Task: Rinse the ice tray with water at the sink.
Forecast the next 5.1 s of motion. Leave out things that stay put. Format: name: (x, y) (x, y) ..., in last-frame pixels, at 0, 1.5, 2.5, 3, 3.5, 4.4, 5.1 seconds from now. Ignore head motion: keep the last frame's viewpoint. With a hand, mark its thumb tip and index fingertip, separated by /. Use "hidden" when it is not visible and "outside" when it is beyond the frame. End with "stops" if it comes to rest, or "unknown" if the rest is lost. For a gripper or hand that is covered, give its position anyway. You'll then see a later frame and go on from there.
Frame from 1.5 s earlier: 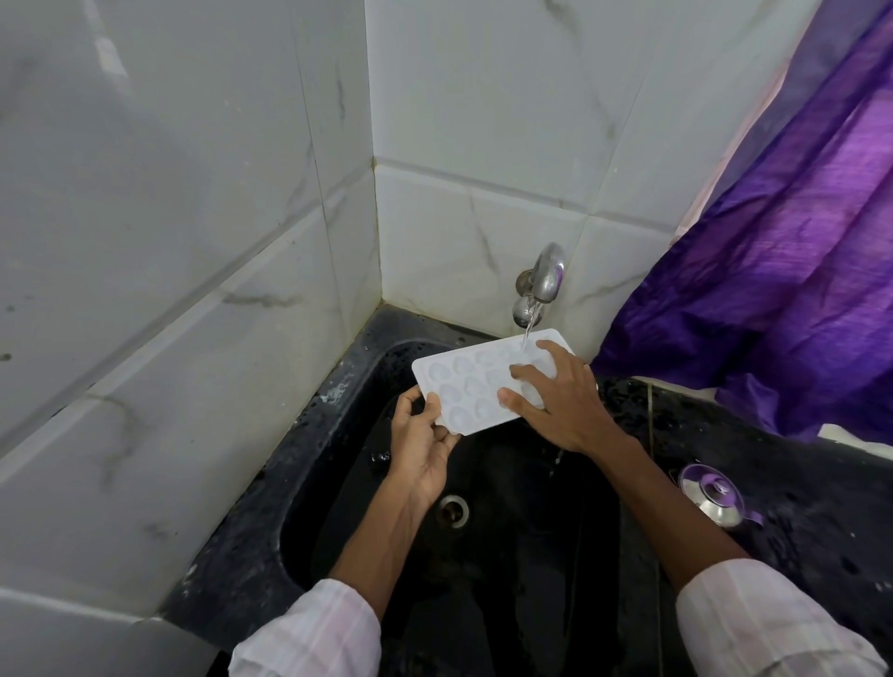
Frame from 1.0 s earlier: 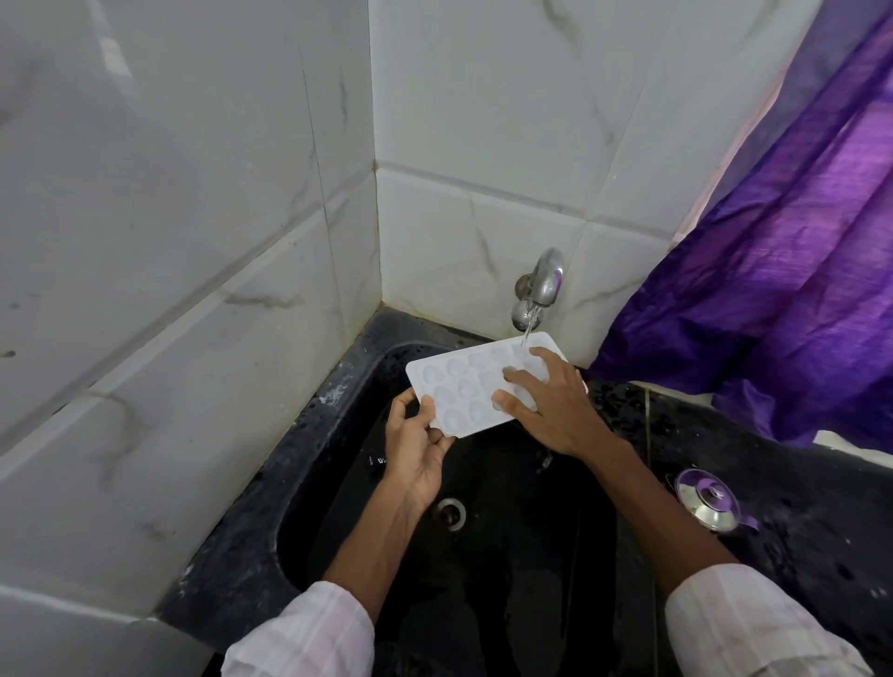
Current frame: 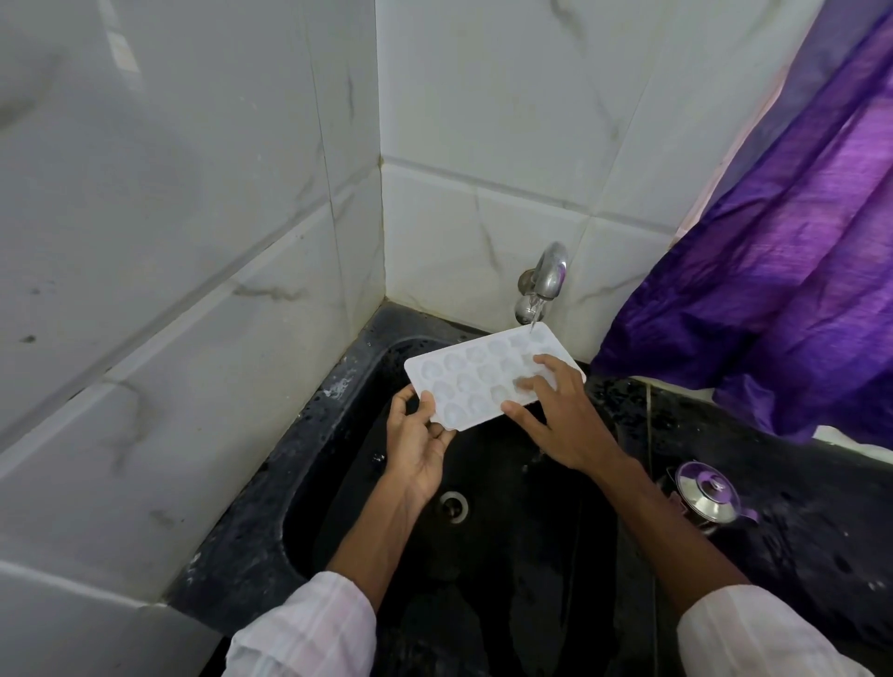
white ice tray: (491, 377) (465, 387) (470, 412) (486, 392) (487, 412) (480, 434) (498, 454)
left hand: (430, 393)/(431, 382) (405, 405)/(404, 395) (389, 411)/(391, 400) (397, 390)/(402, 378) (396, 412)/(402, 402) (392, 415)/(396, 393) (485, 472)/(488, 463)
right hand: (508, 405)/(517, 387) (528, 390)/(539, 377) (540, 436)/(541, 434) (561, 415)/(563, 407) (568, 431)/(569, 432) (558, 472)/(563, 462) (496, 526)/(496, 501)

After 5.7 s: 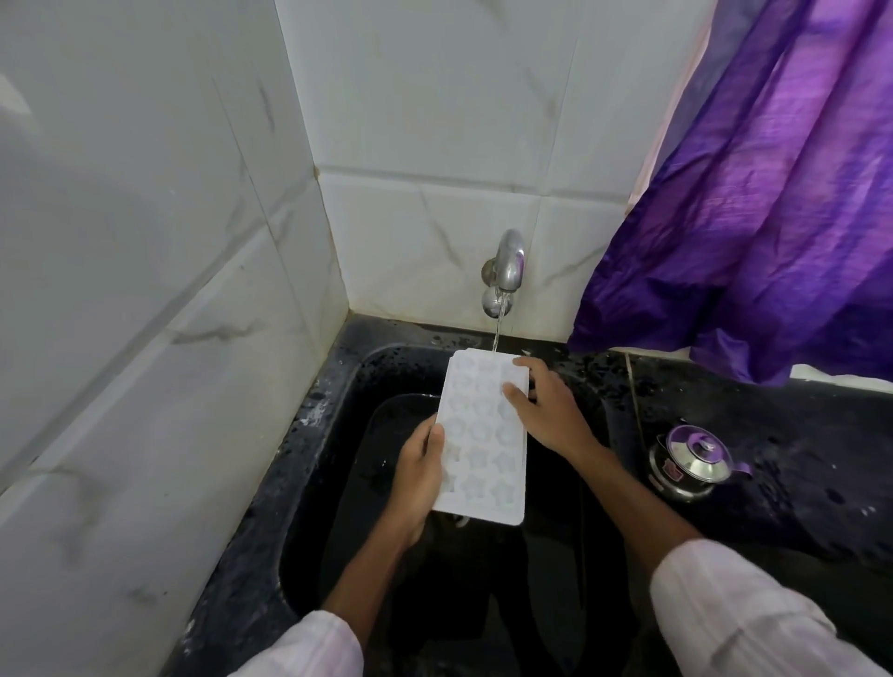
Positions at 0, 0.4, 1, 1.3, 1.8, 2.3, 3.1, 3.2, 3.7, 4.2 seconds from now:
white ice tray: (483, 433) (464, 434) (470, 430) (473, 440) (472, 443) (470, 438) (472, 441) (475, 440) (485, 430) (482, 432)
left hand: (440, 424)/(458, 419) (420, 426)/(443, 422) (425, 424)/(448, 417) (426, 433)/(446, 424) (425, 436)/(444, 427) (423, 435)/(443, 429) (424, 433)/(444, 424) (429, 430)/(448, 422) (440, 420)/(460, 412) (435, 422)/(453, 412)
right hand: (504, 385)/(512, 363) (492, 387)/(492, 370) (503, 380)/(491, 366) (502, 390)/(497, 375) (507, 387)/(502, 371) (501, 385)/(496, 368) (503, 388)/(492, 372) (507, 386)/(502, 371) (511, 376)/(487, 357) (510, 380)/(485, 359)

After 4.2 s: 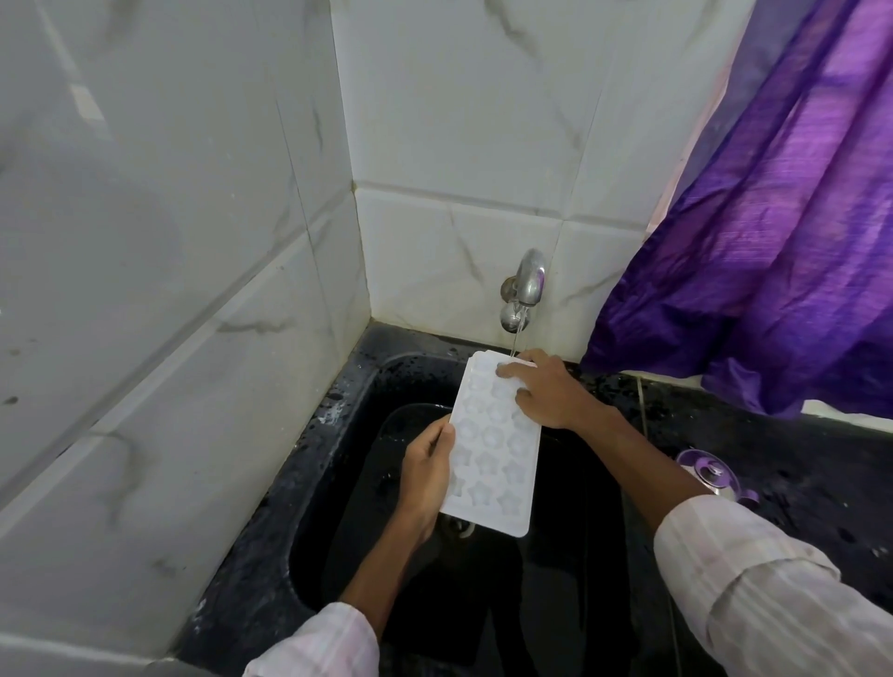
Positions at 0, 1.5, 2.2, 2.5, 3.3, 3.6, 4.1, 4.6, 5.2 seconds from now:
white ice tray: (494, 440) (497, 449) (512, 440) (511, 440) (513, 450) (518, 446) (512, 427) (515, 424) (529, 423)
left hand: (450, 425)/(468, 417) (453, 432)/(472, 422) (469, 420)/(491, 417) (468, 421)/(492, 421) (470, 429)/(491, 425) (474, 427)/(497, 424) (472, 410)/(494, 411) (471, 407)/(496, 411) (483, 407)/(506, 411)
right hand: (523, 392)/(500, 370) (530, 405)/(507, 382) (534, 393)/(496, 361) (531, 393)/(503, 363) (539, 402)/(501, 370) (542, 400)/(504, 368) (516, 384)/(513, 371) (495, 387)/(494, 376) (495, 379)/(500, 372)

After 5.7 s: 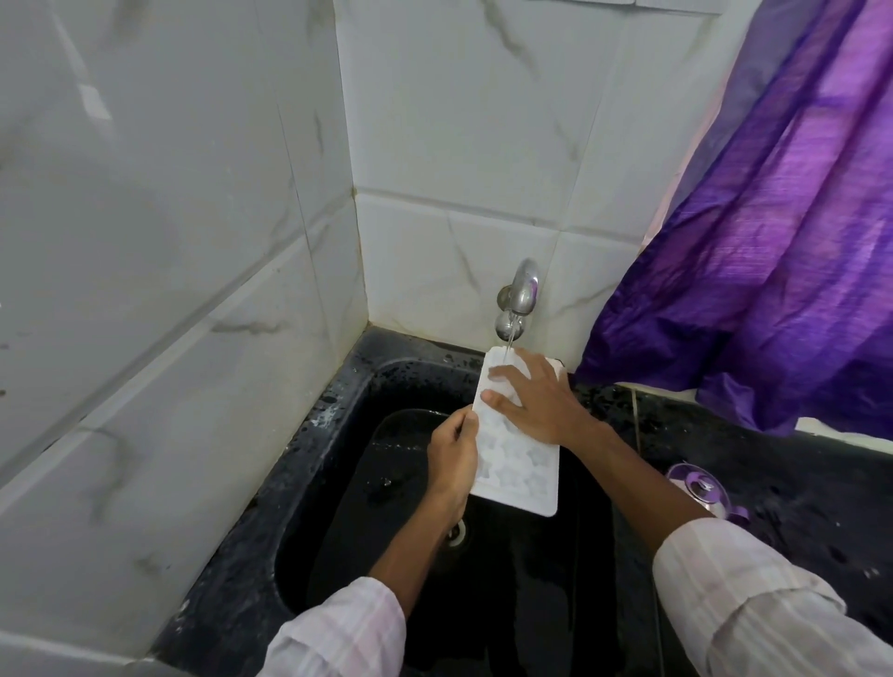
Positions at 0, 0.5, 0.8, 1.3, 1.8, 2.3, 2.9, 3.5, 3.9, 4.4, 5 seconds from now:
white ice tray: (518, 429) (494, 411) (494, 414) (502, 413) (500, 414) (501, 418) (493, 413) (486, 419) (477, 423) (450, 443) (440, 427)
left hand: (471, 414)/(494, 420) (448, 407)/(470, 407) (449, 408)/(471, 408) (456, 408)/(477, 404) (456, 408)/(477, 404) (457, 413)/(477, 411) (448, 414)/(471, 415) (442, 413)/(459, 408) (432, 419)/(447, 412) (411, 436)/(419, 423) (397, 443)/(403, 430)
right hand: (487, 392)/(493, 373) (492, 390)/(507, 374) (478, 385)/(488, 370) (482, 387)/(490, 367) (488, 391)/(490, 372) (497, 393)/(494, 375) (500, 388)/(502, 374) (500, 388)/(505, 383) (502, 386)/(514, 374) (482, 433)/(475, 424) (473, 416)/(478, 404)

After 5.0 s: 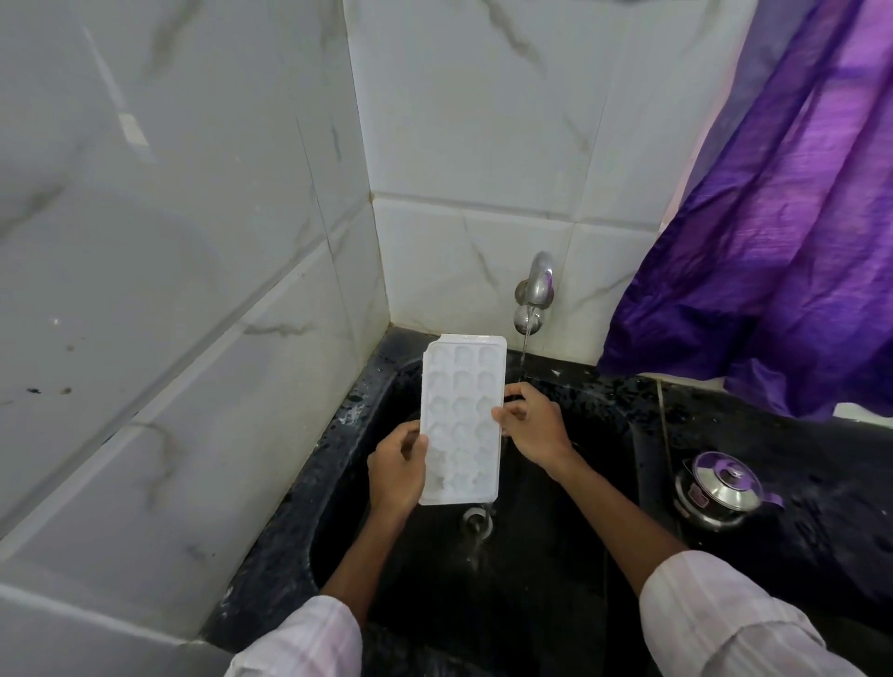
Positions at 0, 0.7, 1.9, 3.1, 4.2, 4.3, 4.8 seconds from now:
white ice tray: (462, 420) (461, 381) (472, 457) (507, 434) (523, 467) stops
left hand: (420, 437)/(426, 424) (421, 406)/(420, 395) (398, 450)/(419, 445) (438, 437)/(438, 424) (438, 442)/(462, 451) (442, 438)/(463, 448) (440, 434)/(462, 445)
right hand: (494, 409)/(498, 397) (502, 384)/(504, 372) (545, 435)/(547, 431) (572, 442)/(564, 442) (528, 300)/(528, 318) (517, 310)/(521, 322) (527, 310)/(521, 311)

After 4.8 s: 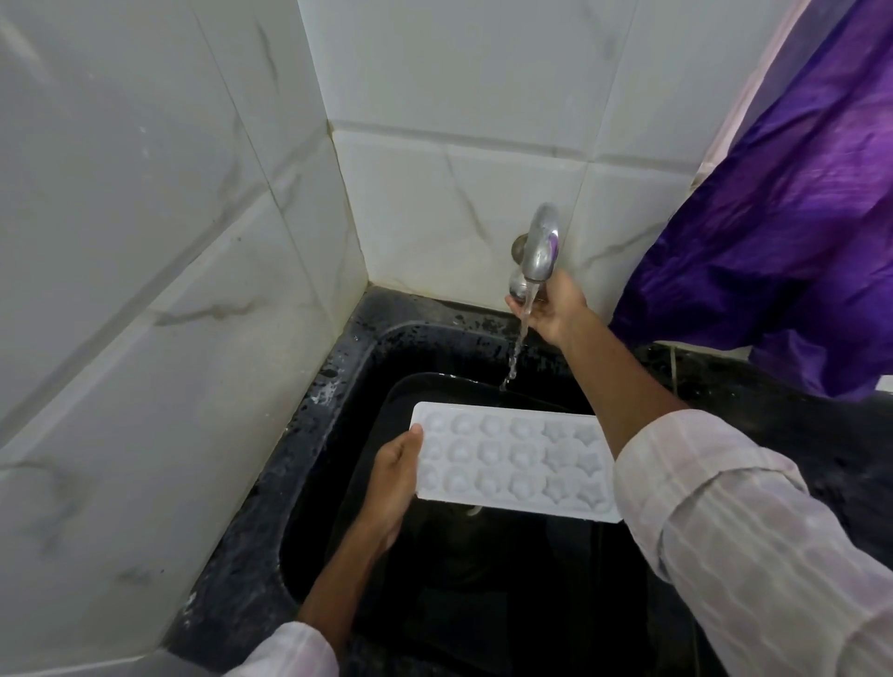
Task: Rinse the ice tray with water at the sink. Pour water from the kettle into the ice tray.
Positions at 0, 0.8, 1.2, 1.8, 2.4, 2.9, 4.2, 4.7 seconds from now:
white ice tray: (518, 459) (490, 496) (509, 552) (676, 635) (783, 676) (778, 668) stops
small steel kettle: (737, 486) (737, 486) (737, 486) (737, 486) (737, 486) (737, 486) (744, 489) (813, 512)
left hand: (420, 427)/(447, 437) (398, 459)/(423, 474) (418, 498)/(442, 519) (563, 576)/(585, 584) (655, 620)/(663, 602) (657, 617)/(656, 596) (723, 496)/(716, 476) (742, 507)/(737, 484)
right hand: (526, 275)/(518, 275) (565, 445)/(564, 433) (616, 562)/(633, 541) (820, 671)/(815, 652) outside outside (796, 491)/(795, 522) (860, 508)/outside

